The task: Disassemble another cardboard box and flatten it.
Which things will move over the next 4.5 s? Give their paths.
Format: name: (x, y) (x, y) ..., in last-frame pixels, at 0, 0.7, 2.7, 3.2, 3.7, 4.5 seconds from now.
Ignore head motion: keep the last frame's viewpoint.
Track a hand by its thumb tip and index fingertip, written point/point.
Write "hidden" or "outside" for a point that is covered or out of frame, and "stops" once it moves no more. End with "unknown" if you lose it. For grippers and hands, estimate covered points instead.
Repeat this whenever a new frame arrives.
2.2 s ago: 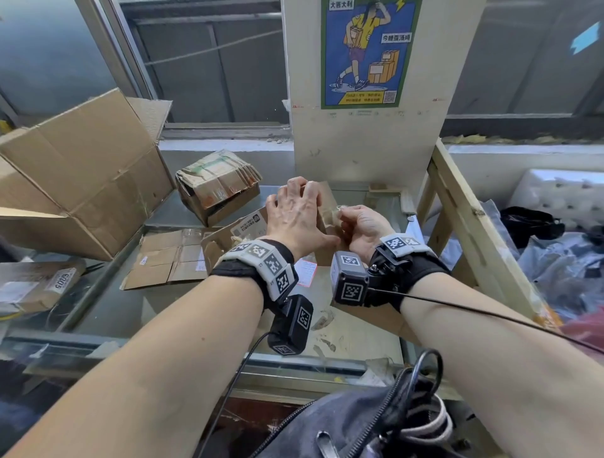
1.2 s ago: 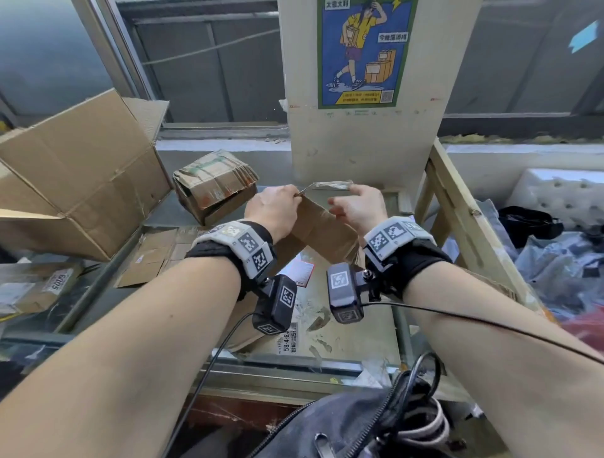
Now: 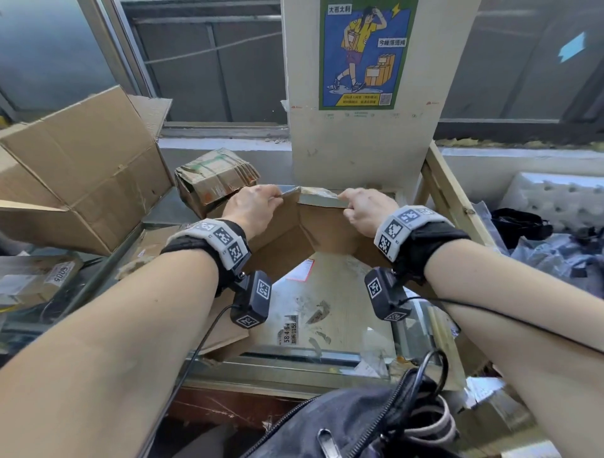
long brown cardboard box: (311, 227) (315, 217) hidden (329, 221) (357, 246) (367, 259)
left hand: (280, 196)/(280, 195) (265, 197)/(263, 185) unknown
right hand: (347, 208)/(340, 197) (350, 197)/(356, 208) unknown

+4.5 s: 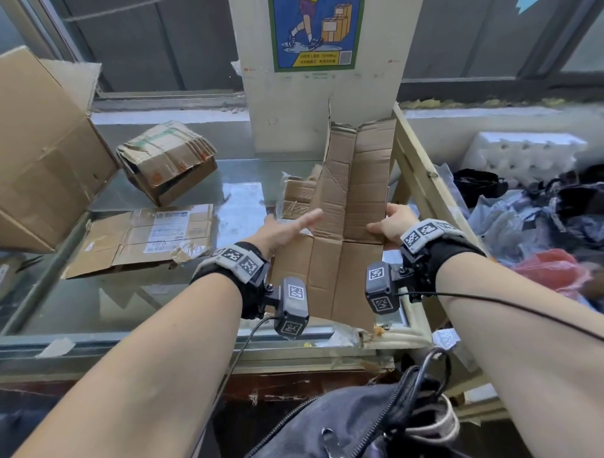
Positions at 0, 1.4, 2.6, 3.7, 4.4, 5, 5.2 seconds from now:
long brown cardboard box: (335, 231) (309, 234) (311, 257) (300, 258) (306, 266) stops
flattened box with white shipping label: (143, 240) (143, 240) (143, 240) (143, 240) (136, 235) (137, 217) (169, 206)
left hand: (324, 210)/(275, 219) (271, 170)/(277, 189) (278, 192)/(270, 182) (257, 230)/(247, 213) (160, 243)/(148, 254) (153, 248)/(157, 249) (166, 246)/(184, 240)
right hand: (362, 227)/(366, 217) (349, 186)/(341, 170) (297, 261)/(289, 204) (292, 270)/(277, 214) (283, 252)/(266, 202) (275, 258)/(264, 208) (274, 259)/(263, 212)

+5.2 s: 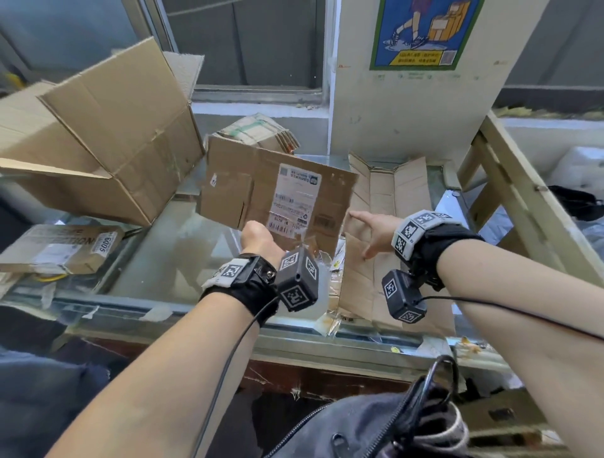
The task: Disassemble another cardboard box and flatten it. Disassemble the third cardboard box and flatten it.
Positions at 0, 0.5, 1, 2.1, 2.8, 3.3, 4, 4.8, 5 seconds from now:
flattened box with white shipping label: (276, 194) (392, 176) (380, 227) (363, 234) (359, 232) (364, 238) stops
crumpled small box with green tape: (257, 135) (257, 135) (257, 135) (257, 135) (257, 135) (257, 135) (253, 144) (251, 147) (247, 152)
left hand: (266, 231)/(282, 227) (343, 186)/(360, 178) (355, 216)/(346, 201) (358, 277)/(361, 222) (351, 220)/(347, 207) (272, 186)/(246, 176) (255, 163)/(218, 152) (248, 171)/(244, 169) (248, 166)/(245, 169)
right hand: (363, 257)/(353, 209) (446, 235)/(438, 223) (430, 227)/(425, 202) (386, 281)/(379, 217) (368, 257)/(381, 232) (344, 214)/(354, 204) (324, 206)/(334, 184) (310, 201)/(317, 177) (311, 200)/(318, 176)

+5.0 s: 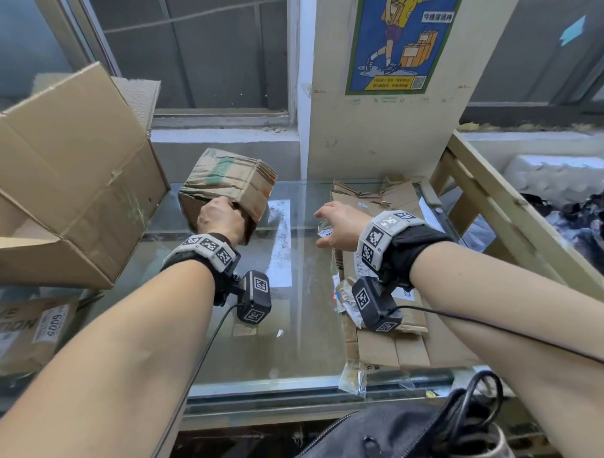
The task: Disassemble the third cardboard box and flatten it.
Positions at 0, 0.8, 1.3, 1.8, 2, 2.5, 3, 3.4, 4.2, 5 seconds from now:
crumpled small box with green tape: (227, 189) (353, 123) (391, 183) (389, 195) (399, 216) (403, 235) (391, 234) (449, 229) (454, 220) (413, 225)
left hand: (233, 206)/(229, 208) (336, 119)/(336, 125) (398, 165)/(387, 195) (384, 175)/(366, 226) (398, 181)/(368, 237) (401, 153)/(405, 128) (483, 267)/(468, 223) (459, 266)/(462, 206) (492, 234)/(475, 202) (440, 249)/(420, 226)
right hand: (315, 240)/(316, 211) (392, 114)/(430, 77) (463, 182)/(467, 164) (423, 204)/(445, 164) (450, 191)/(481, 169) (474, 216)/(486, 223) (470, 215)/(488, 218) (475, 204)/(463, 176) (484, 193)/(464, 157) (412, 211)/(418, 208)

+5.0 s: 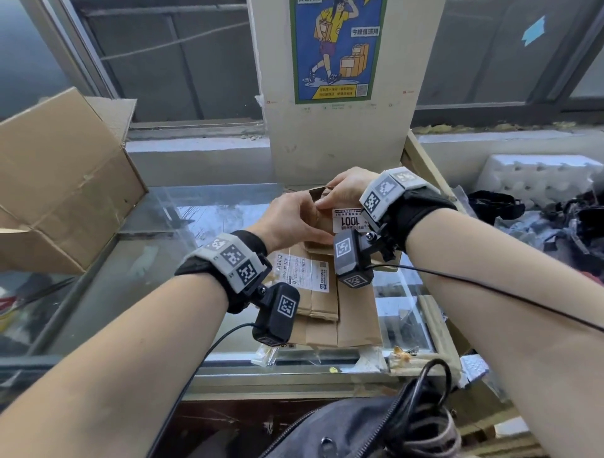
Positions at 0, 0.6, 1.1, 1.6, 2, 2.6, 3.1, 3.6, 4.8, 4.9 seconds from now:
crumpled small box with green tape: (332, 219) (327, 225) (329, 229) (344, 222) (346, 222) (352, 218) (353, 217) (337, 206) (428, 215) (427, 218)
left hand: (330, 237)/(313, 217) (318, 245)/(307, 227) (318, 249)/(308, 232) (324, 226)/(315, 187) (328, 219)/(319, 185) (344, 209)/(339, 196) (357, 219)/(346, 200) (349, 190)/(345, 187) (418, 229)/(416, 217) (416, 233)/(414, 221)
right hand: (313, 204)/(329, 202) (302, 214)/(321, 211) (306, 212)/(325, 192) (330, 196)/(311, 193) (335, 208)/(326, 201) (349, 201)/(343, 197) (351, 204)/(352, 196) (343, 197)/(348, 189) (452, 209)/(498, 201) (448, 214)/(492, 205)

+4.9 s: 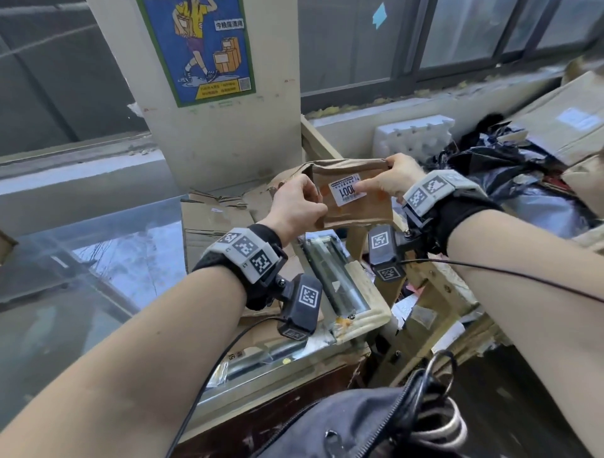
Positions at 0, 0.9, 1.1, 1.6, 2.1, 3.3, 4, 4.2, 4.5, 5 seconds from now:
crumpled small box with green tape: (330, 194) (337, 221) (338, 233) (343, 237) stops
small dark knife: hidden hidden hidden hidden hidden (368, 326) (365, 328) (388, 329) hidden hidden
left hand: (323, 209)/(317, 199) (340, 246)/(332, 247) (344, 274)/(336, 269) (353, 291)/(349, 316) (368, 348)/(371, 361) (365, 337)/(366, 337) (347, 313)/(349, 320) (341, 302)/(345, 302) (332, 315)/(338, 271) (323, 285)/(325, 271)
right hand: (345, 185)/(379, 169) (398, 297)/(399, 299) (413, 328)/(413, 341) (414, 349)/(416, 348) (402, 366)/(400, 358) (368, 317)/(374, 313) (380, 348)/(367, 347) (364, 319)/(366, 338) (370, 291)/(367, 297) (367, 290)/(368, 298)

